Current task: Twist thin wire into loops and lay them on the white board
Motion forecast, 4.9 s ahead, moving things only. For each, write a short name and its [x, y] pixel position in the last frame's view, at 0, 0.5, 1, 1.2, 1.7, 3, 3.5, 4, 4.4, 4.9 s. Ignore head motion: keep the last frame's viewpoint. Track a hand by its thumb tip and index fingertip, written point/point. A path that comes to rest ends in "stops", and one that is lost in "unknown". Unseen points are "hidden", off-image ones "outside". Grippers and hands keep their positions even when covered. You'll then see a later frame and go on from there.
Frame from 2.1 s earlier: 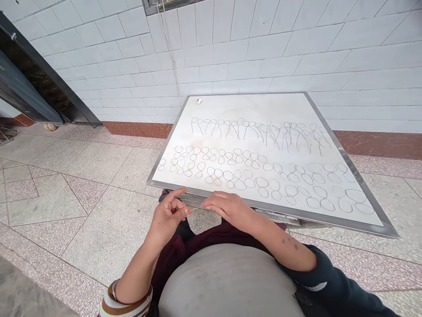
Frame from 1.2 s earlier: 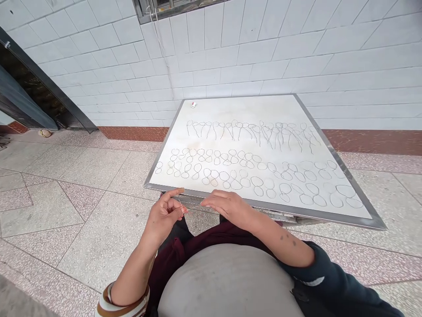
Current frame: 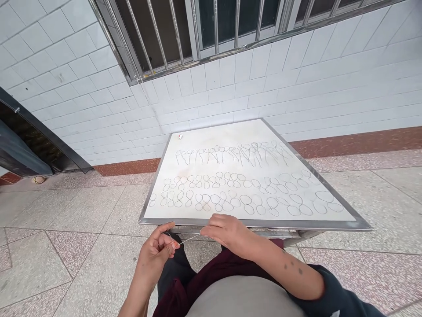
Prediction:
thin wire loop: [190, 239] [193, 226] [196, 217] [195, 216] [197, 214] [190, 214] [195, 210] [192, 216] [196, 211] [191, 216]
left hand: [177, 242]/[174, 225] [177, 224]/[165, 204] [186, 214]/[174, 198] [188, 213]/[177, 199] [188, 213]/[181, 201] [177, 206]/[165, 198] [198, 212]/[185, 195] [195, 219]/[183, 201] [199, 226]/[190, 208] [194, 225]/[184, 211]
right hand: [210, 233]/[203, 237] [214, 223]/[206, 224] [211, 220]/[202, 220] [210, 222]/[199, 220] [213, 220]/[199, 220] [211, 226]/[202, 227] [194, 207]/[195, 210] [188, 208]/[192, 211] [195, 191]/[198, 192] [188, 205]/[188, 206]

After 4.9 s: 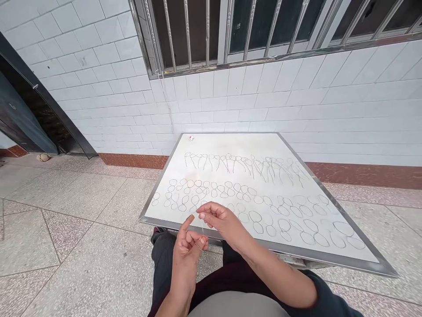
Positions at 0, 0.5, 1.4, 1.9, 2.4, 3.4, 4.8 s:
thin wire loop: [202, 226] [199, 229] [181, 159] [180, 159] [177, 161] stops
thin wire loop: [156, 199] [156, 199] [156, 199] [156, 199] [156, 199] [156, 197] [187, 238]
right hand: [200, 214]/[199, 214] [195, 223]/[195, 223] [180, 166]/[182, 165] [180, 163]/[182, 162] [178, 171]/[178, 172] [159, 195]/[158, 196] [187, 229]/[189, 233]

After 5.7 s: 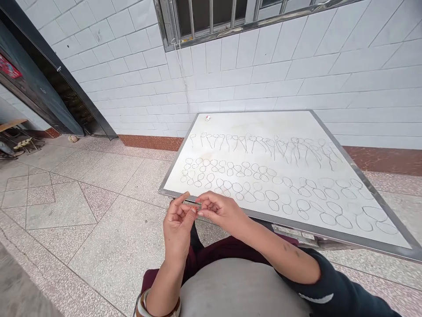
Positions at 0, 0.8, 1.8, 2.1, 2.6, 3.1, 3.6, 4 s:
thin wire loop: [193, 205] [188, 216] [178, 200] [194, 213] [200, 212] [203, 211] [200, 217] [200, 215]
left hand: [195, 207]/[188, 194] [172, 203]/[161, 195] [178, 200]/[166, 189] [187, 205]/[170, 186] [200, 210]/[186, 189] [201, 210]/[188, 190] [202, 216]/[191, 195] [200, 215]/[194, 194]
right hand: [201, 212]/[195, 206] [197, 221]/[201, 222] [195, 232]/[179, 221] [202, 223]/[193, 212] [203, 215]/[198, 208] [205, 210]/[201, 208] [203, 217]/[202, 217] [202, 215]/[203, 215]

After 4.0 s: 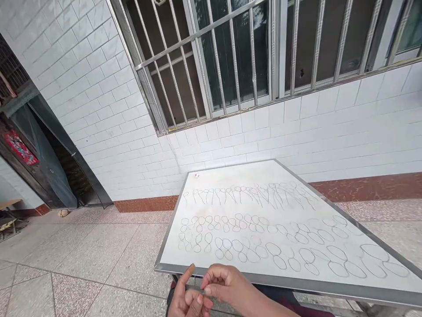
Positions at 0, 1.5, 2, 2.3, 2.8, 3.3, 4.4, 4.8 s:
thin wire loop: [202, 292] hidden hidden [213, 288] [222, 281] [218, 276] [220, 277] [226, 253]

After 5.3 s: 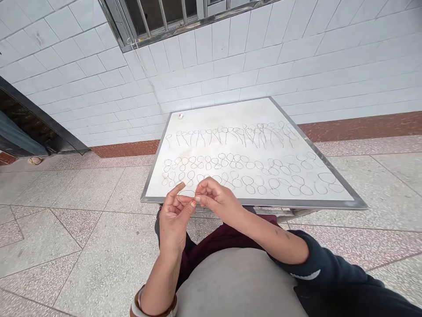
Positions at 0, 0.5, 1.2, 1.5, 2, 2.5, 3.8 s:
thin wire loop: [195, 200] [187, 208] [185, 211] [186, 210] [188, 209] [187, 210] [187, 217]
left hand: [196, 200]/[185, 185] [187, 200]/[177, 186] [182, 203]/[175, 190] [182, 203]/[175, 192] [186, 205]/[179, 193] [186, 206]/[178, 196] [181, 216]/[170, 204]
right hand: [196, 197]/[198, 196] [189, 213]/[189, 204] [191, 210]/[185, 211] [191, 211]/[186, 211] [192, 209]/[190, 210] [193, 207]/[191, 212] [196, 215]/[194, 220]

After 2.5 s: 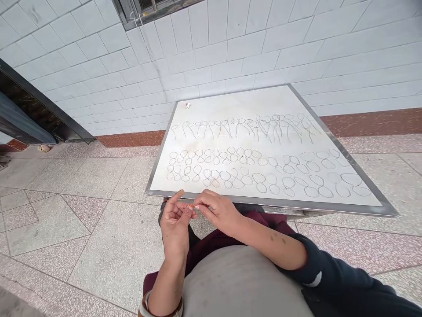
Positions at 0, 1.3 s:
left hand: [192, 205]/[183, 192] [186, 216]/[175, 201]
right hand: [199, 205]/[197, 211] [202, 214]/[200, 219]

